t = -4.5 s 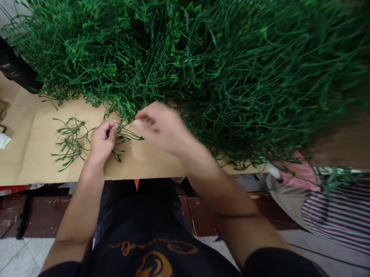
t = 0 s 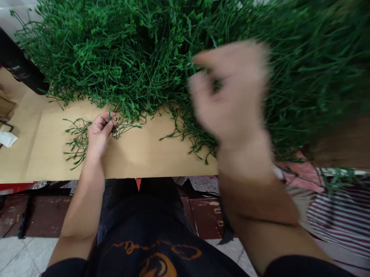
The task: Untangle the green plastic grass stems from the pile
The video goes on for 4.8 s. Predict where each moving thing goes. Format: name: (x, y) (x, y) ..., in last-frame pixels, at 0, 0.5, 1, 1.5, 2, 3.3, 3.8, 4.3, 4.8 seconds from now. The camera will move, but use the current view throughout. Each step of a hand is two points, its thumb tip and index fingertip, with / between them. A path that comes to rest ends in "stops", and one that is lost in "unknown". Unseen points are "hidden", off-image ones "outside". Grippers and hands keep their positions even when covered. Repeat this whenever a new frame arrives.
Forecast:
tangled bunch of green plastic grass stems: (88, 137) (88, 140) (99, 137) (99, 137) (100, 137) (109, 138) (102, 137) (108, 135) (105, 135)
green plastic grass stem: hidden hidden (140, 121) (142, 126) (138, 124) (153, 146) (206, 136) hidden hidden
left hand: (114, 121)/(113, 117) (116, 120)/(116, 119) (125, 125)/(125, 132) (127, 125)/(126, 130) (129, 129)/(124, 136) (137, 131)/(135, 140) (127, 124)/(123, 133) (135, 125)/(129, 134) (134, 125)/(131, 132)

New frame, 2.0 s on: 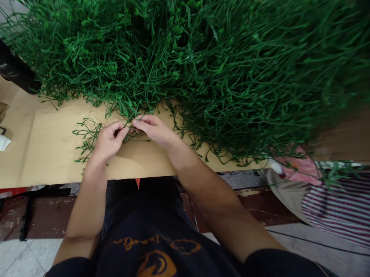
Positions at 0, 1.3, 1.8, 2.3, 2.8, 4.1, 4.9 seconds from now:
tangled bunch of green plastic grass stems: (97, 138) (107, 139) (100, 137) (105, 136) (103, 136) (108, 136) (108, 133)
green plastic grass stem: (136, 123) (153, 146) (209, 136) hidden hidden hidden hidden
left hand: (127, 129)/(122, 136) (136, 131)/(134, 140) (125, 124)/(121, 133) (133, 125)/(128, 134) (132, 124)/(130, 132) (142, 136)/(132, 142) (145, 133)/(134, 140)
right hand: (129, 121)/(134, 131) (142, 142)/(151, 155) (192, 133)/(193, 151) (172, 110)/(173, 97) (138, 130)/(142, 137) (137, 127)/(151, 129) (139, 135)/(143, 136)

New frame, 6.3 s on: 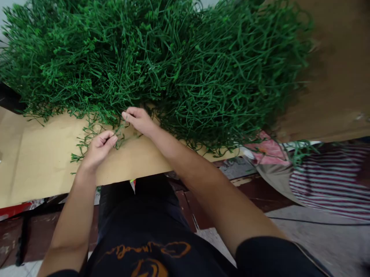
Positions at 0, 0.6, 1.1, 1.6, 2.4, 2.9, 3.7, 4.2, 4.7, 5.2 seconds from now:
tangled bunch of green plastic grass stems: (94, 140) (90, 142) (90, 144) (90, 143) (85, 147) (84, 146) (77, 150) stops
green plastic grass stem: (123, 125) (119, 130) (122, 131) (120, 132) (115, 136) (112, 138) (103, 169) (142, 130) hidden hidden
left hand: (120, 139)/(112, 147) (118, 135)/(113, 141) (120, 137)/(112, 139) (122, 138)/(115, 141) (101, 126)/(97, 133) (103, 127)/(98, 133) (90, 125)/(86, 133) (100, 129)/(95, 134) (104, 130)/(101, 137) (106, 131)/(102, 139)
right hand: (118, 111)/(130, 120) (115, 130)/(122, 137) (116, 141)/(117, 137) (112, 133)/(122, 137) (118, 133)/(124, 133) (105, 141)/(109, 141) (96, 175)/(102, 180) (133, 126)/(130, 133) unknown

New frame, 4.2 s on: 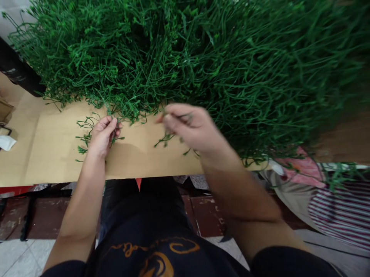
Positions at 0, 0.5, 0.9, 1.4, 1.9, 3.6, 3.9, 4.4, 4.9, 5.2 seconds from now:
tangled bunch of green plastic grass stems: (96, 136) (96, 135) (94, 136) (90, 135) (98, 136) (94, 138) (100, 145) (107, 151) (114, 141) (119, 140)
green plastic grass stem: hidden hidden hidden (107, 174) (131, 136) hidden hidden hidden hidden hidden
left hand: (121, 117)/(114, 123) (125, 119)/(121, 127) (127, 121)/(122, 129) (115, 114)/(111, 123) (131, 123)/(125, 131) (106, 150)/(111, 147) (100, 140)/(103, 138) (91, 117)/(95, 124) (87, 121)/(86, 117) (124, 137)/(126, 125)

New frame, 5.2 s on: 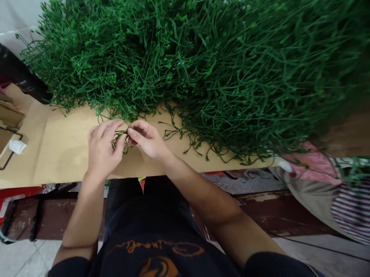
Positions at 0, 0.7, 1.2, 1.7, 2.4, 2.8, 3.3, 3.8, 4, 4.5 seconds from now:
tangled bunch of green plastic grass stems: (117, 141) (120, 144) (120, 145) (121, 145) (121, 148) (121, 148) (119, 147) (114, 143) (118, 145) (119, 145)
green plastic grass stem: hidden hidden hidden hidden (138, 131) (139, 138) (138, 143) (122, 185) (145, 133) (137, 132)
left hand: (122, 138)/(124, 127) (126, 136)/(127, 139) (126, 137)/(126, 143) (126, 138)/(129, 140) (126, 139)/(128, 142) (126, 138)/(128, 143) (122, 137)/(124, 141) (113, 133)/(115, 137) (122, 135)/(125, 140) (124, 135)/(125, 140)
right hand: (126, 130)/(130, 131) (131, 136)/(134, 139) (139, 123)/(140, 135) (129, 133)/(134, 127) (123, 140)/(127, 139) (128, 139)/(135, 143) (131, 142)/(137, 148) (127, 180)/(133, 190) (133, 136)/(136, 132) (128, 133)/(135, 140)

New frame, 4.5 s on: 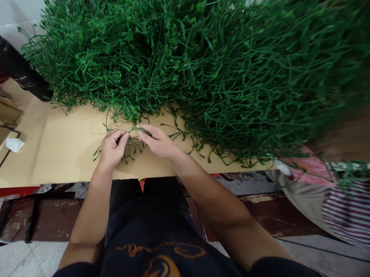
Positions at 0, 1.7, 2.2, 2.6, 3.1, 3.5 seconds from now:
left hand: (128, 134)/(129, 140) (117, 130)/(120, 128) (119, 132)/(123, 131) (126, 136)/(128, 136) (129, 134)/(128, 140) (128, 134)/(126, 140)
right hand: (134, 133)/(140, 140) (174, 124)/(180, 107) (130, 138)/(130, 141) (140, 129)/(142, 133) (132, 140)/(139, 142) (135, 141)/(143, 151)

